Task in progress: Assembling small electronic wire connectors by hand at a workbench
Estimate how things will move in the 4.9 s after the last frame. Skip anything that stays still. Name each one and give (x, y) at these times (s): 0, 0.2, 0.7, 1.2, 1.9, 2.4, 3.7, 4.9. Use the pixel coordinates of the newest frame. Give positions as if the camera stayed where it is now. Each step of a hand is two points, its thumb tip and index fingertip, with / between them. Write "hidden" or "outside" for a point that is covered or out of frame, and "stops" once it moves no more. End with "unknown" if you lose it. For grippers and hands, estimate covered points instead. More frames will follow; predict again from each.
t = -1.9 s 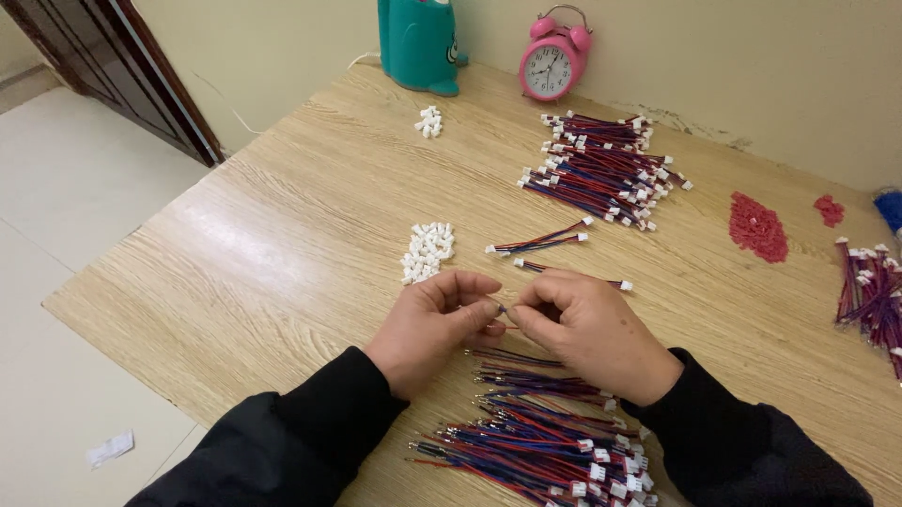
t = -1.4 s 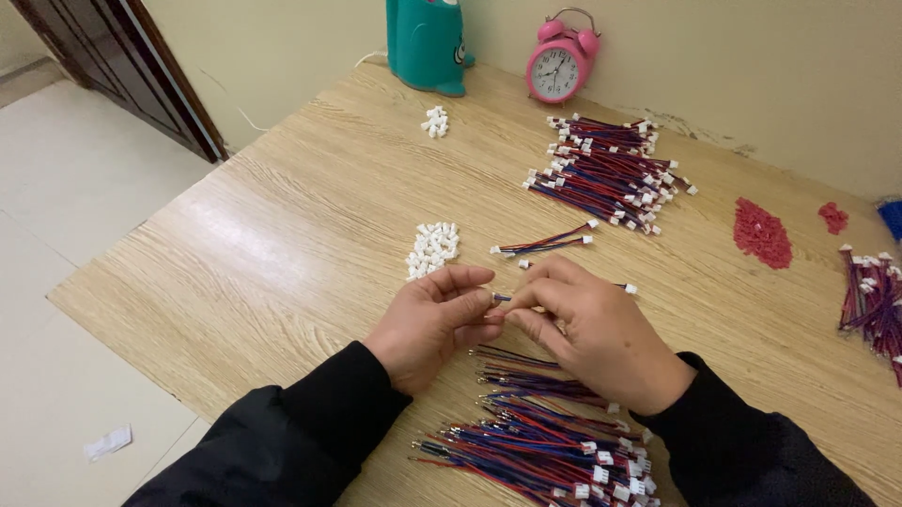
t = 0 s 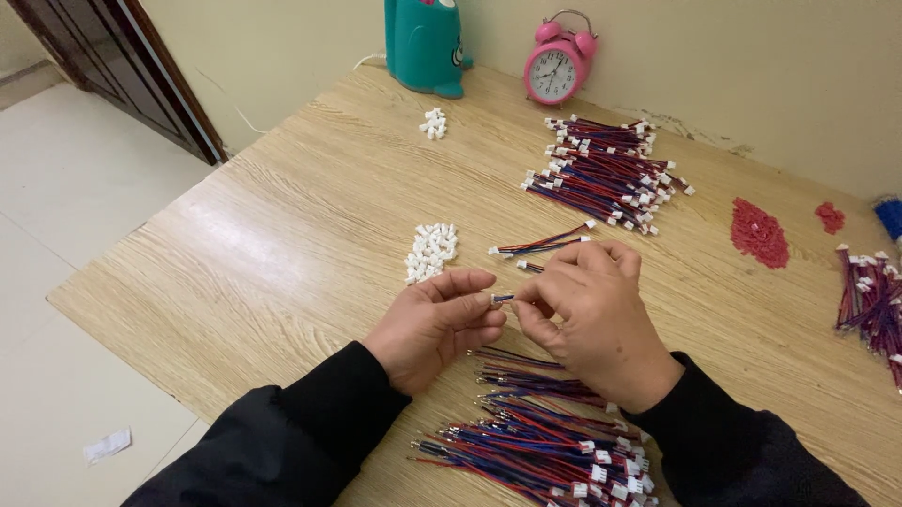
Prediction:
red, blue and black wire harness with white connectors: (509, 299) (508, 298) (508, 301) (540, 297) (543, 273) (565, 280) stops
red, blue and black wire harness with white connectors: (519, 358) (519, 358) (519, 358) (519, 358) (519, 358) (552, 357) (545, 311) (496, 307)
left hand: (488, 301)/(491, 283) (489, 300)/(491, 283) (494, 303)/(495, 284) (490, 295)/(487, 271) (490, 299)/(483, 260) (513, 363)/(515, 338) (488, 315)/(494, 315) (484, 305)/(488, 303)
right hand: (519, 301)/(524, 305) (519, 299)/(524, 305) (517, 301)/(526, 309) (519, 294)/(516, 276) (536, 274)/(524, 271) (574, 364)/(586, 357) (586, 295)/(576, 287) (499, 302)/(491, 308)

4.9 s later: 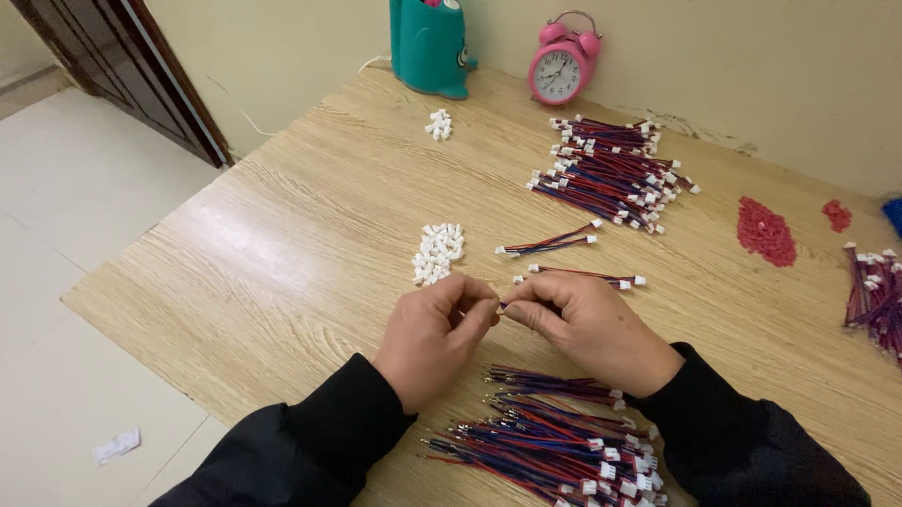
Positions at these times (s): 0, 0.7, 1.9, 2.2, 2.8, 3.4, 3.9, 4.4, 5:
left hand: (492, 303)/(496, 301) (466, 295)/(467, 279) (482, 305)/(485, 295) (483, 307)/(489, 297) (485, 310)/(491, 299) (486, 314)/(494, 302) (489, 312)/(495, 300) (493, 314)/(499, 303) (483, 298)/(488, 289)
right hand: (507, 300)/(500, 306) (515, 306)/(510, 311) (516, 308)/(514, 318) (517, 307)/(514, 317) (512, 308)/(513, 317) (517, 312)/(513, 319) (515, 315)/(513, 318) (513, 312)/(512, 318) (504, 309)/(499, 315)

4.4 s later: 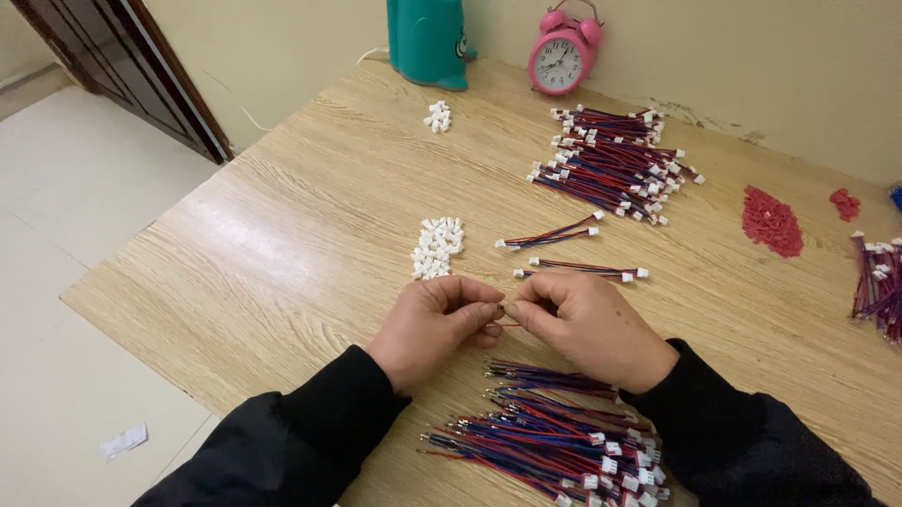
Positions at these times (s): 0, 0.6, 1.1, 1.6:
red, blue and black wire harness with white connectors: (509, 311) (501, 296) stops
small white connector housing: (498, 307) (486, 292) stops
left hand: (492, 309)/(499, 298) (483, 293)/(488, 284) stops

